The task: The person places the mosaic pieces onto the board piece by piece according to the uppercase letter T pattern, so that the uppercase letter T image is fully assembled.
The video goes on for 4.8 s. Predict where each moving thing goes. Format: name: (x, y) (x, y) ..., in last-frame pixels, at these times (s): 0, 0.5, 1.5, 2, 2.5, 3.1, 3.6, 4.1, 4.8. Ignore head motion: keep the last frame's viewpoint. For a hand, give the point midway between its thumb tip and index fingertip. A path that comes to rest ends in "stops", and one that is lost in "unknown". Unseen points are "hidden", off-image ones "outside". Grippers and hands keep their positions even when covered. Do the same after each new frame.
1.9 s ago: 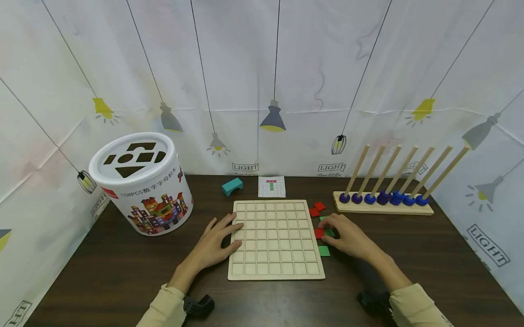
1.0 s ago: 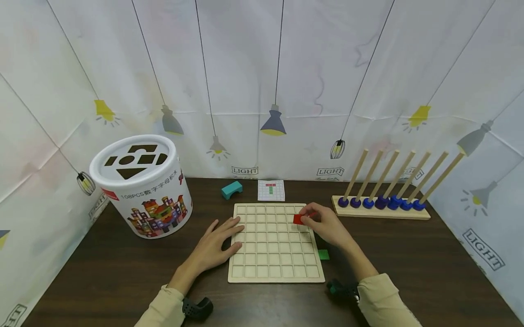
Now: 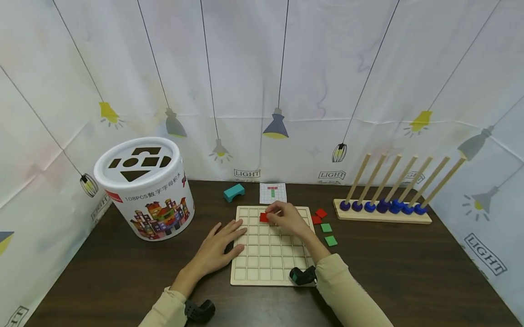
red square mosaic tile: (316, 220) (316, 220) (316, 220) (316, 219) (318, 218) (318, 217) (314, 214) (308, 212) (294, 213)
right hand: (275, 213) (274, 216) (322, 210) (323, 216) (324, 216) (323, 211) (323, 208) (318, 208) (304, 209)

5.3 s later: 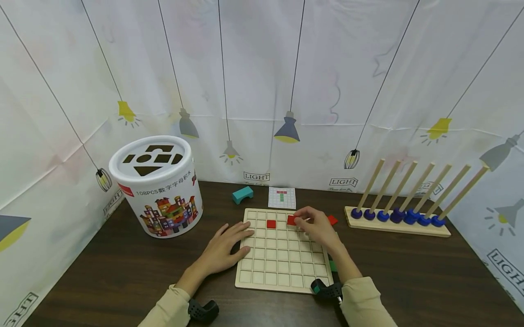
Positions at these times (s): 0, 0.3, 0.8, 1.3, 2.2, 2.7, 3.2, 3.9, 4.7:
red square mosaic tile: (292, 220) (288, 222) (281, 224) stops
right hand: (302, 217) (299, 218) (293, 219) (292, 221) (304, 215) (326, 211) (336, 215) (334, 216) (330, 215)

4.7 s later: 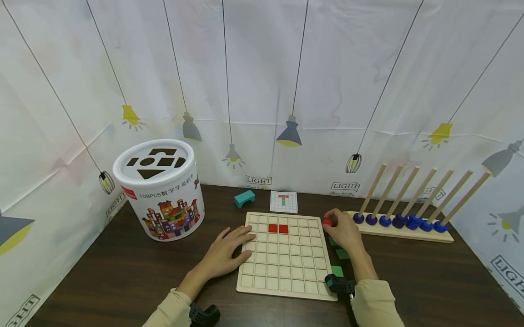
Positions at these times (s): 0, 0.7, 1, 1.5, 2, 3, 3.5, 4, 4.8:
red square mosaic tile: (327, 223) (325, 220) (321, 221) (315, 222) (310, 220) (299, 225) (296, 229) stops
right hand: (332, 219) (331, 215) (329, 213) (324, 215) (321, 216) (310, 221) (307, 223) (304, 225) (312, 221)

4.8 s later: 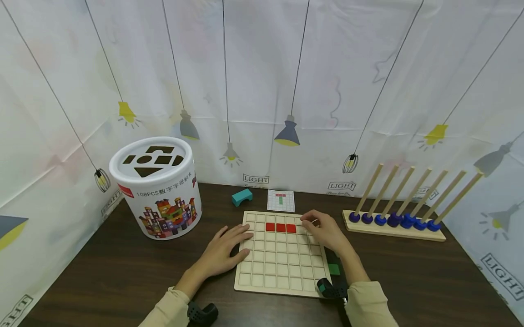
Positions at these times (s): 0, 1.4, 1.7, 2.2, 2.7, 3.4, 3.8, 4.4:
green square mosaic tile: (334, 269) (333, 269) (333, 270) (334, 270) (334, 265) (327, 256) (319, 252) (309, 248)
right hand: (309, 220) (339, 263) (339, 266) (340, 265) (341, 259) (332, 250) (325, 245) (318, 240)

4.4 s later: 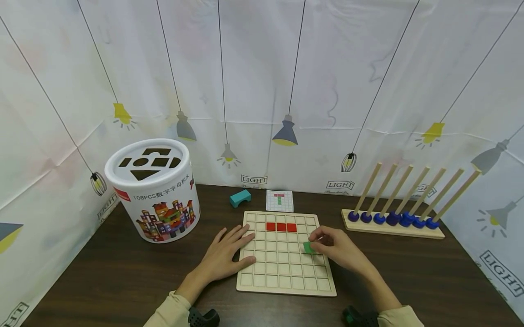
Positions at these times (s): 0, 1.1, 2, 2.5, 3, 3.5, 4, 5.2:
green square mosaic tile: (309, 248) (291, 237) (282, 236) stops
right hand: (317, 240) (300, 232) (292, 230) (291, 233) (291, 232) (301, 231) (319, 235) (343, 247)

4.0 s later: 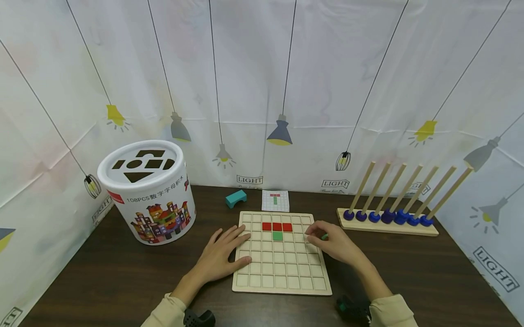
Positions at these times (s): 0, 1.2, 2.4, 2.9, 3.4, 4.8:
green square mosaic tile: hidden (334, 251) (336, 250) (328, 246) (321, 244) (294, 242)
right hand: (314, 234) (338, 245) (344, 244) (337, 240) (330, 237) (304, 236)

